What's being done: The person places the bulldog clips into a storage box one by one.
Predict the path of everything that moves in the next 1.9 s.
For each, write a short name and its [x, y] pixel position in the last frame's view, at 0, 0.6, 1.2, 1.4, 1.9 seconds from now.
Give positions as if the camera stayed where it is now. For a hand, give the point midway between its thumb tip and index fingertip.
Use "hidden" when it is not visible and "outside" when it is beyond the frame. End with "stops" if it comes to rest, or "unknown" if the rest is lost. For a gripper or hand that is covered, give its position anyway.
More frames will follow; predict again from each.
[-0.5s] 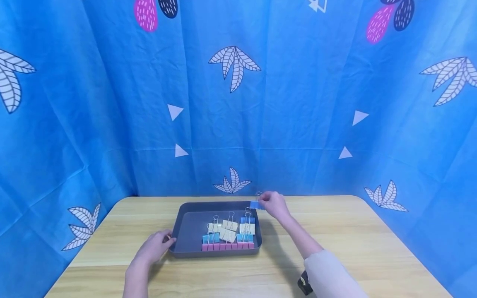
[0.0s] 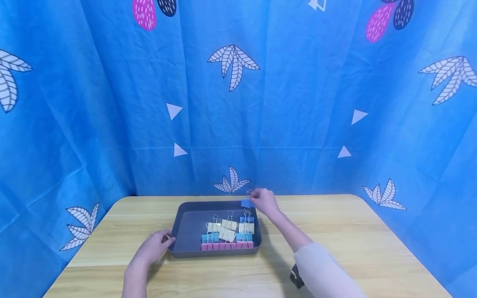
blue bulldog clip: [247, 202] [237, 204] [232, 208] [231, 211] [230, 216]
right hand: [247, 199] [237, 203] [233, 206] [231, 208] [230, 213]

